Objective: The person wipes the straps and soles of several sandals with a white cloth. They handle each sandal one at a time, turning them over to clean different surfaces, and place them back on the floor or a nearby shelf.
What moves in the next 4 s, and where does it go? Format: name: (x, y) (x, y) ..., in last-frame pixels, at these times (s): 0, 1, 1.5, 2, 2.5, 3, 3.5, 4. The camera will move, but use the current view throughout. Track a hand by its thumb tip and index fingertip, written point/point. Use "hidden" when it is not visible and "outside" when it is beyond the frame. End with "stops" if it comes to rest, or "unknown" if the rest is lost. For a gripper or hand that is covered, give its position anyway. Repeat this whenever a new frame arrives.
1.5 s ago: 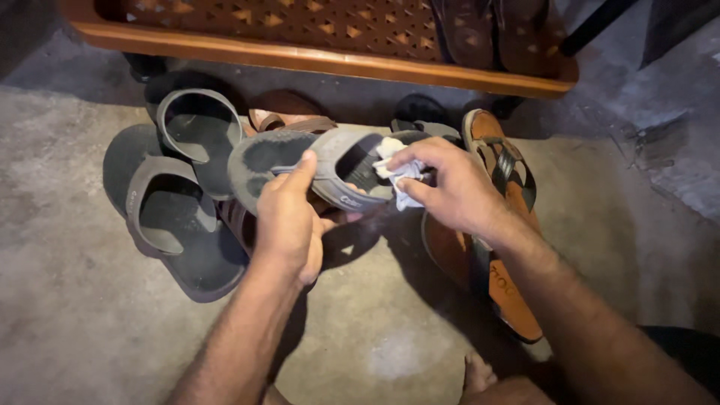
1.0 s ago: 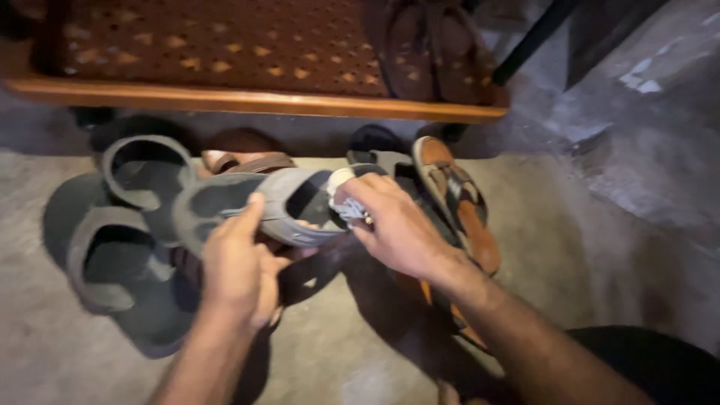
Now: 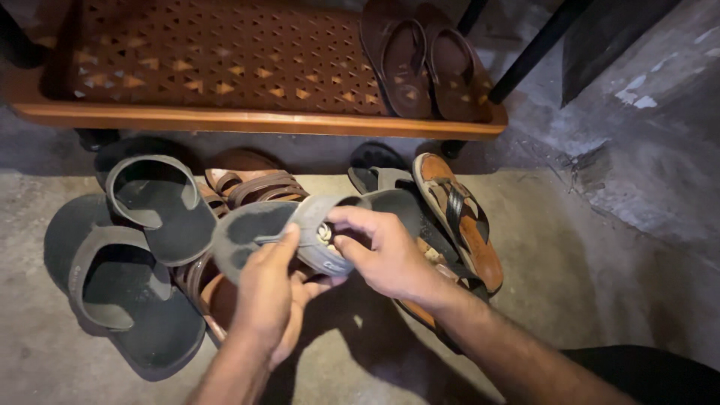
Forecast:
grey flip-flop with dark footbed: (313, 233) (300, 224) (298, 226) (291, 242) (297, 254) (308, 252) (302, 258) (314, 247)
white cloth: (326, 235) (353, 220) (360, 217) (344, 210) (341, 273) (352, 263) (352, 251) (363, 207)
left hand: (290, 226)/(319, 227) (273, 218)/(306, 215) (274, 213)/(304, 215) (290, 211)/(284, 242) (312, 237)/(294, 231) (346, 278)/(257, 193) (321, 265)/(257, 205) (324, 268)/(279, 207)
right hand: (335, 242)/(320, 220) (370, 223)/(359, 203) (372, 220)/(362, 207) (359, 213)/(346, 194) (320, 276)/(314, 251) (342, 252)/(328, 234) (349, 245)/(336, 227) (363, 201)/(368, 179)

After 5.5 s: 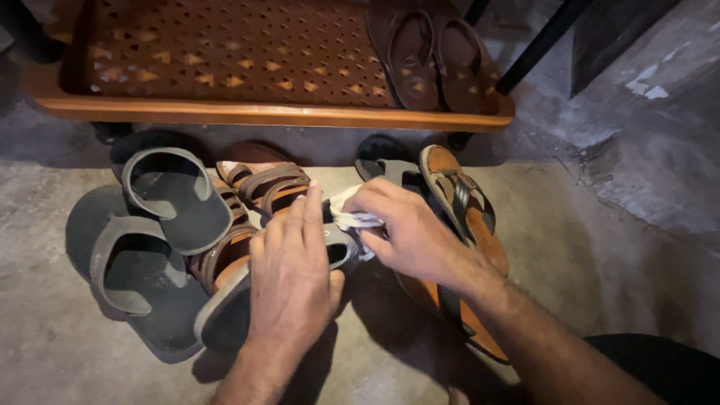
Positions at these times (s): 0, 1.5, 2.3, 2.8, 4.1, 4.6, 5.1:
grey flip-flop with dark footbed: (333, 250) (286, 226) (269, 224) (254, 226) (294, 228) (230, 214) (280, 221)
white cloth: (353, 213) (385, 230) (345, 230) (361, 231) (344, 215) (340, 219) (366, 210)
left hand: (335, 277)/(309, 187) (339, 218)/(284, 234) (292, 226)/(279, 226) (278, 226)/(259, 218) (332, 239)/(301, 254) (256, 208)/(236, 197) (313, 224)/(279, 233)
right hand: (361, 234)/(349, 209) (340, 277)/(337, 251) (356, 273)/(339, 229) (375, 247)/(365, 225) (349, 242)/(336, 208) (352, 247)/(346, 216) (374, 217)/(371, 193)

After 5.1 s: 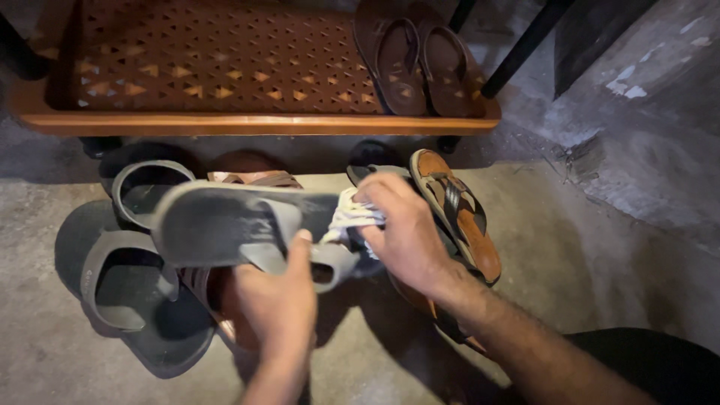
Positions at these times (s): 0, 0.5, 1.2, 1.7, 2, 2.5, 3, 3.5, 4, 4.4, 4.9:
grey flip-flop with dark footbed: (268, 230) (230, 232) (267, 235) (261, 222) (303, 221) (339, 248) (342, 269) (341, 280) (347, 272) (345, 261) (273, 203)
white cloth: (352, 216) (318, 226) (329, 210) (346, 224) (352, 212) (342, 210) (327, 226) (316, 238) (330, 229) (334, 227) (362, 222)
left hand: (300, 231)/(267, 242) (261, 230)/(241, 221) (304, 244)/(269, 261) (296, 235)/(258, 253) (327, 253)/(281, 252) (339, 255)/(306, 256) (325, 269)/(308, 252) (329, 271)/(314, 265) (331, 262)/(316, 254) (328, 252)/(309, 253) (277, 218)/(277, 230)
right hand: (361, 223)/(357, 199) (350, 260)/(331, 223) (354, 220)/(348, 192) (358, 233)/(350, 209) (354, 223)/(352, 194) (350, 232)/(344, 206) (339, 244)/(328, 220) (326, 252)/(320, 231) (335, 244)/(330, 222) (341, 241)/(337, 215) (370, 223)/(366, 204)

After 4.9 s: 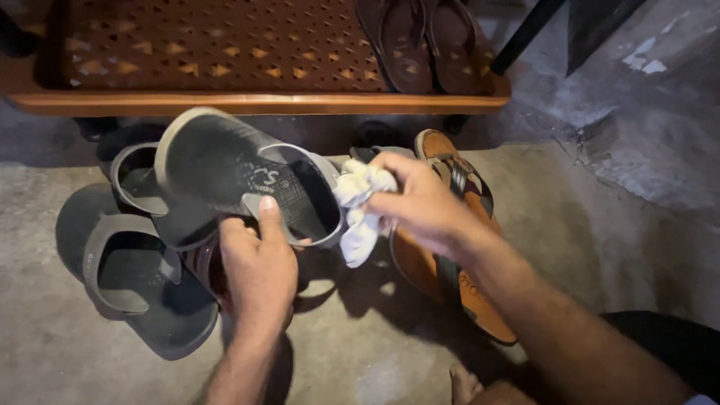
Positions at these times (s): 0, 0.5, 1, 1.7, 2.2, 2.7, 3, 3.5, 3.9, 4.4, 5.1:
grey flip-flop with dark footbed: (268, 186) (291, 211) (253, 232) (239, 247) (251, 275) (282, 221) (288, 214) (254, 199) (260, 218) (280, 235) (265, 240)
white cloth: (360, 205) (340, 203) (347, 201) (326, 203) (283, 240) (300, 219) (336, 179) (293, 234) (329, 220) (336, 202) (374, 162)
left hand: (272, 201)/(272, 214) (289, 221)/(305, 220) (290, 220)/(286, 181) (294, 220)/(277, 181) (325, 248)/(310, 212) (294, 223)/(289, 199) (302, 228)/(309, 211) (200, 190)/(261, 170) (272, 203)/(288, 209) (308, 221)/(319, 227) (319, 217)/(316, 242)
right hand: (368, 206)/(364, 186) (345, 228)/(346, 204) (351, 218)/(349, 195) (343, 219)/(330, 196) (310, 253)/(306, 231) (332, 232)/(329, 212) (363, 188)/(356, 160) (308, 268)/(310, 243) (327, 230)/(334, 216) (336, 218)/(338, 192) (368, 164)/(379, 157)

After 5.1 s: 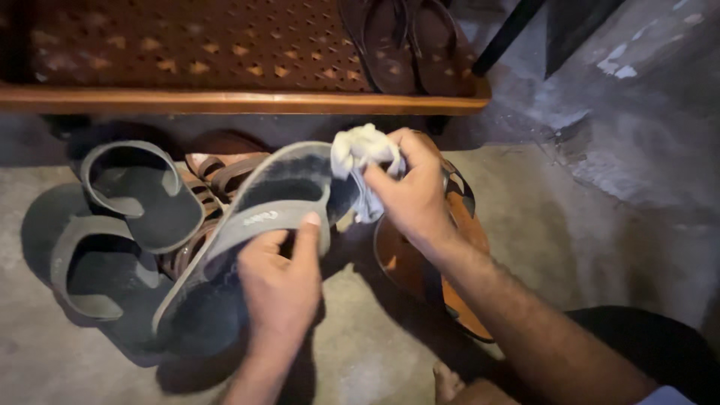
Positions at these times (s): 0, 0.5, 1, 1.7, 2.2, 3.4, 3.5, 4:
grey flip-flop with dark footbed: (253, 242) (237, 277) (247, 269) (241, 268) (257, 208) (253, 205) (248, 208) (243, 214)
white cloth: (366, 163) (305, 195) (353, 198) (349, 197) (321, 252) (338, 216) (314, 220) (301, 210)
left hand: (309, 219)/(306, 244) (345, 262)/(336, 263) (337, 258)/(330, 258) (330, 263)/(325, 259) (265, 192)/(282, 205) (274, 224)/(275, 221) (273, 226)/(275, 223) (292, 228)/(296, 232)
right hand: (360, 165)/(370, 158) (333, 215)/(322, 203) (358, 189)/(360, 182) (368, 187)/(364, 179) (303, 266)/(296, 245) (342, 216)/(338, 193) (319, 232)/(302, 202) (309, 233)/(301, 215)

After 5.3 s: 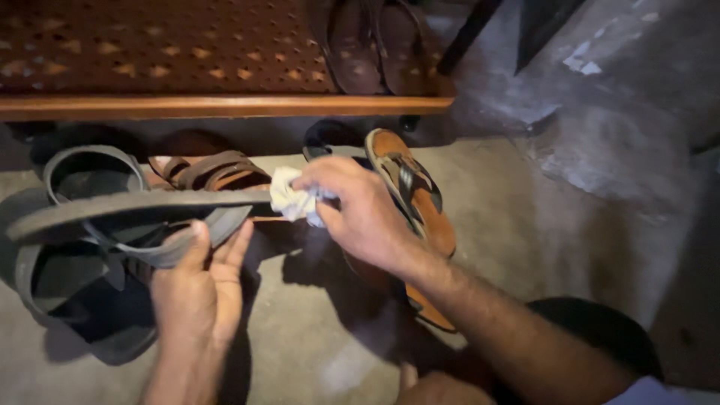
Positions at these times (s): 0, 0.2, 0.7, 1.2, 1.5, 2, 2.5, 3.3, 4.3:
grey flip-flop with dark footbed: (163, 216) (160, 223) (192, 242) (174, 218) (188, 212) (254, 163) (220, 162) (248, 186) (273, 238)
white cloth: (295, 196) (288, 194) (270, 208) (317, 179) (324, 189) (332, 143) (335, 144) (325, 179) (277, 178)
left hand: (197, 226)/(194, 209) (205, 231)/(200, 212) (239, 247)/(243, 233) (199, 227)/(209, 207) (194, 227)/(201, 204) (250, 233)/(226, 225) (188, 224)/(162, 160) (221, 210)/(201, 179) (277, 238)/(263, 203)
right hand: (318, 205)/(297, 187) (312, 205)/(296, 185) (285, 224)/(267, 203) (332, 188)/(321, 172) (323, 200)/(326, 168) (327, 176)/(333, 136) (340, 162)/(349, 110) (342, 184)/(347, 157) (304, 217)/(291, 201)

